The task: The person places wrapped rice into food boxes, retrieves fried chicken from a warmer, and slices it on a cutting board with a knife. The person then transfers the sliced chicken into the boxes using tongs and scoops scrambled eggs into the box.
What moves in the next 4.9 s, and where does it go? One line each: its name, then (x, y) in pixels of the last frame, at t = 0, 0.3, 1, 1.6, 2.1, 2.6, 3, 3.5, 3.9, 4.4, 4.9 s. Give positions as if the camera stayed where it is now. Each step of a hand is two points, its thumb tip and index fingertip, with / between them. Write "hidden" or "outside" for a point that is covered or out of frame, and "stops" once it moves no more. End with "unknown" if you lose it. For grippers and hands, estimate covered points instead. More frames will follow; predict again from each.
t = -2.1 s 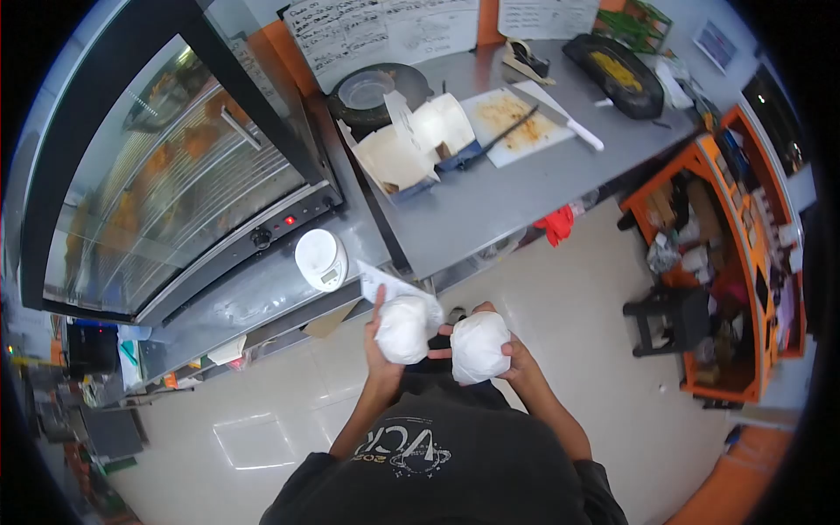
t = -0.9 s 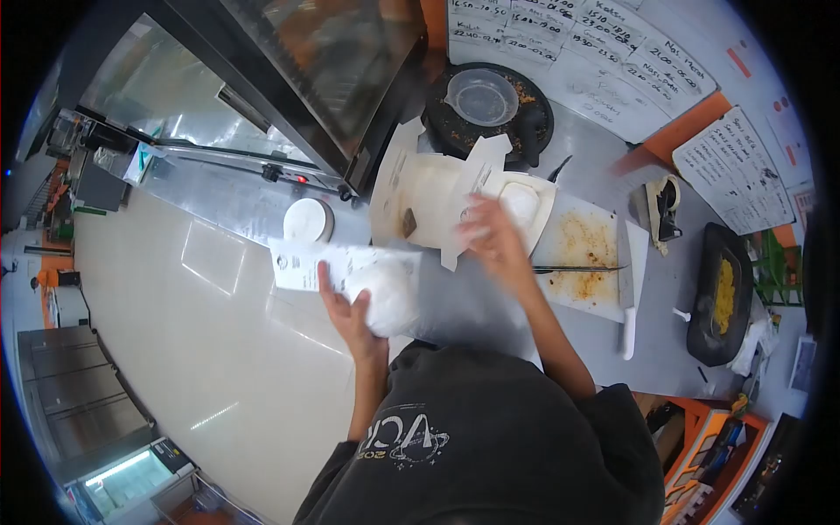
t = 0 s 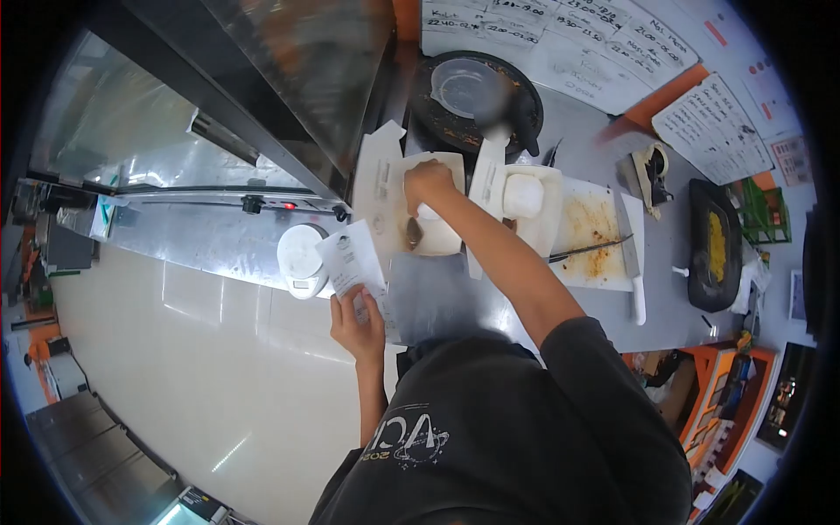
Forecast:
white paper receipt: (357, 269) (340, 282) (422, 297) (380, 268) (422, 306) (445, 315) (459, 320) (443, 403) (283, 451) (97, 364) (63, 261)
open cardboard food box: (517, 210) (517, 210) (517, 210) (524, 209) (532, 212) (492, 229) (485, 233) stops
open cardboard food box: (413, 205) (413, 205) (413, 205) (409, 196) (420, 203) (406, 208) (406, 221) stops
long black tongs: (571, 249) (571, 249) (571, 249) (571, 249) (571, 249) (571, 249) (555, 241) (583, 243) (602, 245) (646, 279) (265, 247)
brown sauce packet: (509, 226) (510, 231) (512, 242) (506, 242) (471, 253) (471, 253) (471, 253) (471, 253) hidden hidden hidden
brown sauce packet: (413, 232) (413, 232) (398, 229) (385, 226) (396, 227) (396, 227) (396, 227) (396, 227) hidden hidden hidden
left hand: (365, 292)/(359, 287) (362, 294)/(354, 291) (442, 251)/(440, 237) (423, 222)/(415, 219) (432, 265)/(424, 247) (441, 298)/(423, 258) (446, 302)/(436, 270) (447, 374)/(432, 360) (289, 446)/(282, 437) (104, 368)/(84, 351) (62, 261)/(57, 249)
right hand: (419, 214)/(419, 191) (411, 205)/(409, 176) (514, 236)/(527, 215) (512, 234)/(517, 212) (542, 260)/(549, 257) (512, 268)/(512, 257) (528, 280)/(536, 263) (568, 288)/(605, 284) (575, 290)/(611, 303) (519, 306)/(543, 294) (160, 267)/(191, 260)

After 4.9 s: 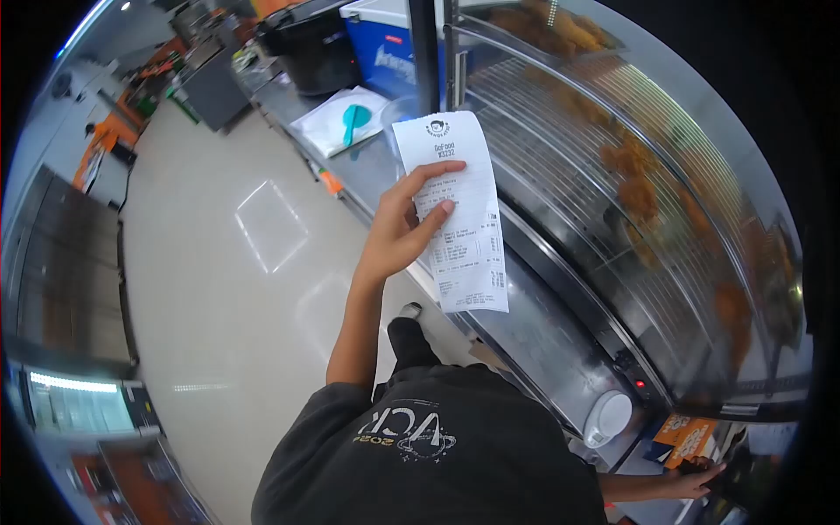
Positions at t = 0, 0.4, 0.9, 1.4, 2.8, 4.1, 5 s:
white paper receipt: (458, 213) (446, 73) (493, 116) (508, 208) (503, 204) (672, 466) (689, 516)
long black tongs: (742, 478) outside (521, 262) (555, 111) (544, 108) (703, 506) (724, 401)
fried chicken cutlet: hidden (519, 30) (519, 30) (519, 30) (521, 26) (715, 480) (699, 476)
sliding glass warmer door: (551, 118) (535, 102) (633, 176) (660, 221) (660, 221) (660, 221) hidden
left hand: (451, 208)/(460, 170) (445, 83)/(450, 62) (510, 146)/(518, 96) (514, 202)/(526, 191) (489, 182)/(485, 180) (668, 467)/(674, 463) outside/(684, 521)
right hand: (723, 467)/(713, 461) (647, 479)/(658, 507) (494, 305)/(591, 284) (486, 151)/(596, 101) (566, 195)/(570, 142) outside (717, 446)/(733, 431)

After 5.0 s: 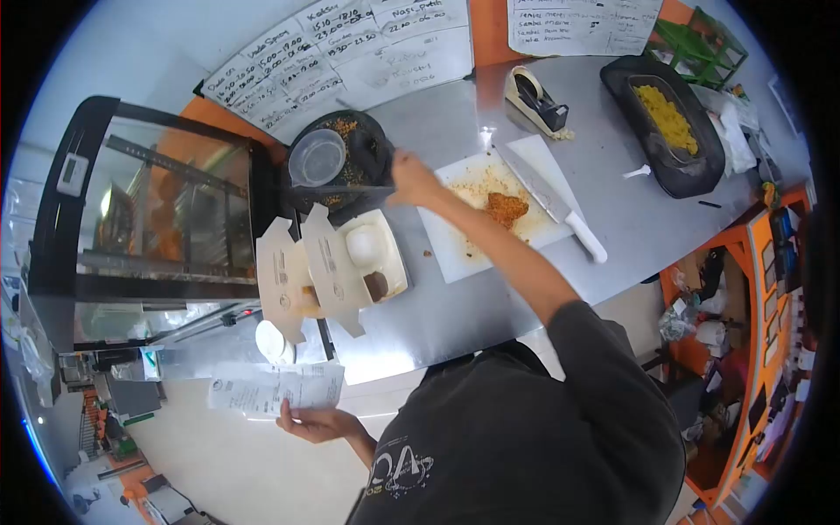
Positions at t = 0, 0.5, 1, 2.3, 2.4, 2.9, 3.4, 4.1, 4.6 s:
white paper receipt: (278, 390) (259, 316) (396, 96) (455, 124) (457, 132) (468, 124) (475, 131) (463, 136) (452, 149)
white-handled knife: (551, 201) (551, 201) (532, 182) (510, 212) (508, 215) (508, 215) (497, 222) (490, 231) (482, 240)
left hand: (291, 414)/(281, 400) (291, 321)/(255, 327) (476, 121)/(418, 97) (490, 143)/(484, 115) (491, 148)/(487, 120) (495, 147)/(495, 118) (496, 160)/(500, 132) (487, 163)/(491, 136) (479, 169)/(487, 140)
right hand: (388, 202)/(399, 151) (524, 183)/(540, 168) (557, 215)/(563, 203) (540, 226)/(543, 220) (539, 229)/(540, 223) (531, 232)/(536, 227) (521, 246)/(527, 242) (508, 254)/(514, 251) (503, 267)/(508, 263)

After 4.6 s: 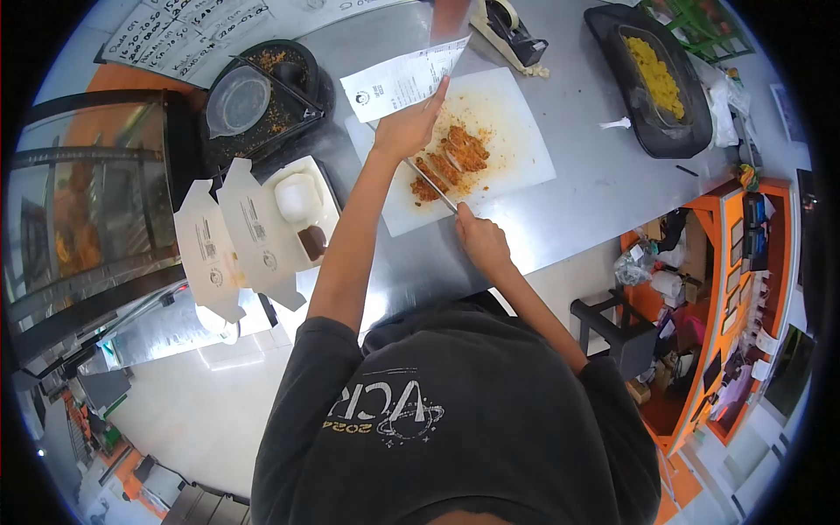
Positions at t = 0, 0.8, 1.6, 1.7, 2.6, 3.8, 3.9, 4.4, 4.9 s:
white paper receipt: (400, 81) (162, 188) (226, 277) (233, 271) (329, 313) (325, 297) (316, 294) (298, 256) (303, 278)
open cardboard food box: (289, 220) (289, 220) (289, 220) (289, 220) (321, 239) (321, 239) (320, 240) (316, 238) (311, 269)
long black tongs: (283, 105) (283, 105) (260, 117) (260, 103) (526, 112) (525, 117) (523, 117) (517, 128) (512, 135)
white-handled knife: (434, 188) (509, 138) stops
fried chicken cutlet: (448, 164) (448, 164) (448, 164) (448, 164) (448, 164) (448, 164) (448, 164) (436, 175) (432, 180)
left hand: (434, 106)/(447, 72) (255, 231)/(190, 224) (272, 273)/(229, 260) (274, 276)/(240, 254) (347, 293)/(344, 287) (320, 272)/(314, 269) (316, 271)/(308, 266) (345, 231)/(323, 194) (337, 241)/(315, 237)
right hand: (459, 221)/(465, 216) (522, 178)/(536, 165) (287, 137)/(282, 81) (300, 126)/(302, 74) (593, 110)/(581, 103) (596, 115)/(574, 105) (594, 112)/(574, 103) (577, 119)/(558, 110) (575, 126)/(555, 115)

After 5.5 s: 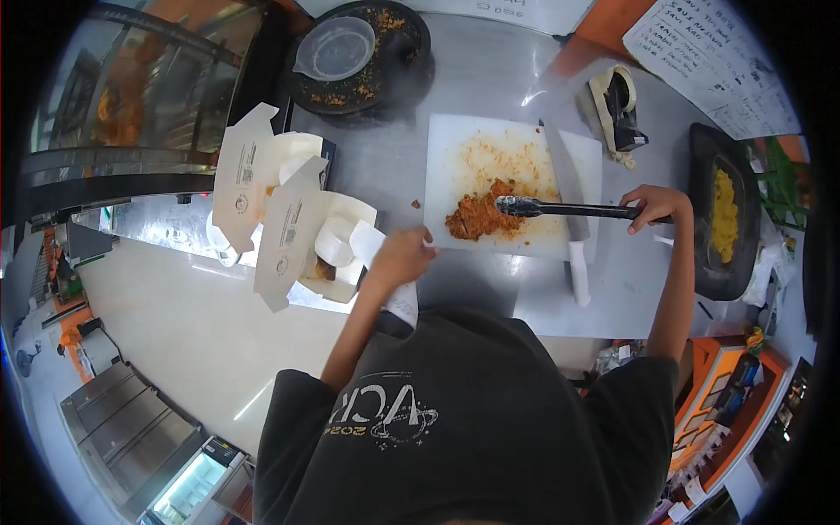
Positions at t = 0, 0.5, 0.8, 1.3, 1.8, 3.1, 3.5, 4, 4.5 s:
white paper receipt: (387, 272) (376, 277) (353, 316) (336, 305) (339, 302) (337, 302) (333, 313) (397, 320) (418, 213)
long black tongs: (574, 209) (566, 208) (578, 198) (377, 223) (500, 280) (549, 276) (379, 262) (382, 242) (292, 215)
fried chicken slice: hidden (502, 202) (516, 178) (343, 212) (351, 212) stops
fried chicken slice: hidden hidden hidden hidden hidden (524, 194) (342, 213) (334, 209) (334, 209)
left hand: (430, 250)/(420, 242) (411, 257)/(402, 232) (359, 279)/(358, 257) (343, 271)/(329, 231) (343, 266)/(326, 229) (343, 268)/(327, 229) (336, 276)/(315, 240) (415, 303)/(427, 241) (401, 141)/(302, 133)
right hand: (633, 235)/(627, 217) (619, 227)/(620, 218) (641, 234)/(639, 220) (429, 250)/(456, 206) (520, 353)/(566, 324) (549, 344)/(581, 341) (417, 318)/(444, 287) (413, 339)/(447, 288) (581, 263)/(591, 253)

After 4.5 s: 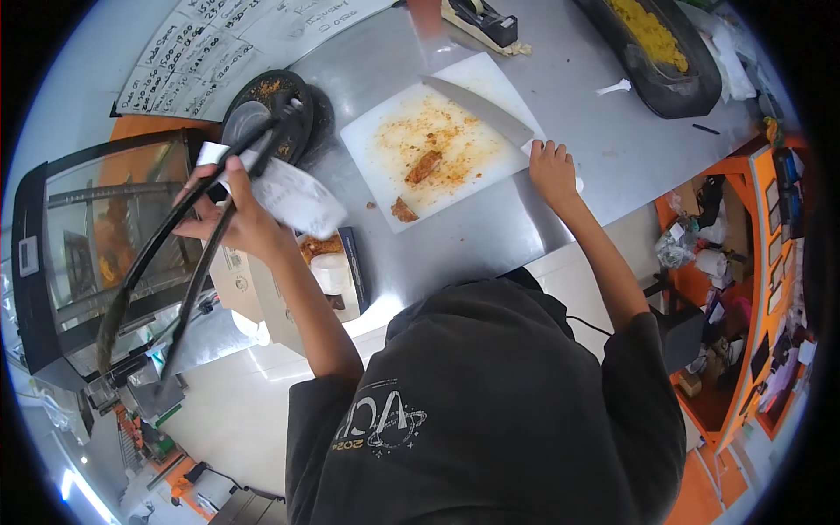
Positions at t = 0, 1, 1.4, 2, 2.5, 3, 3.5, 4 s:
white paper receipt: (286, 192) (347, 115) (350, 106) (381, 149) (490, 259) (481, 298) (327, 354) (300, 383)
long black tongs: (203, 236) (382, 146) (387, 127) (302, 175) (450, 161) (516, 190) (458, 233) (374, 260)
white-handled knife: (505, 127) (456, 165) (457, 173) (477, 127) (484, 133) stops
small fried chicken end piece: (403, 210) (403, 210) (403, 210) (403, 210) (403, 210) (403, 210) (405, 207) (329, 255)
left hand: (235, 157)/(188, 190) (389, 100)/(366, 107) (396, 100)/(373, 97) (349, 119)/(293, 131) (523, 207)/(508, 173) (505, 261)/(490, 228) (303, 328)/(286, 321) (296, 370)/(275, 348)
right hand: (540, 160)/(542, 144) (484, 170)/(487, 160) (478, 181)/(483, 170) (514, 161)/(523, 148) (506, 240)/(490, 184) (577, 226)/(565, 183) (510, 275)/(502, 239) (439, 279)/(414, 247)

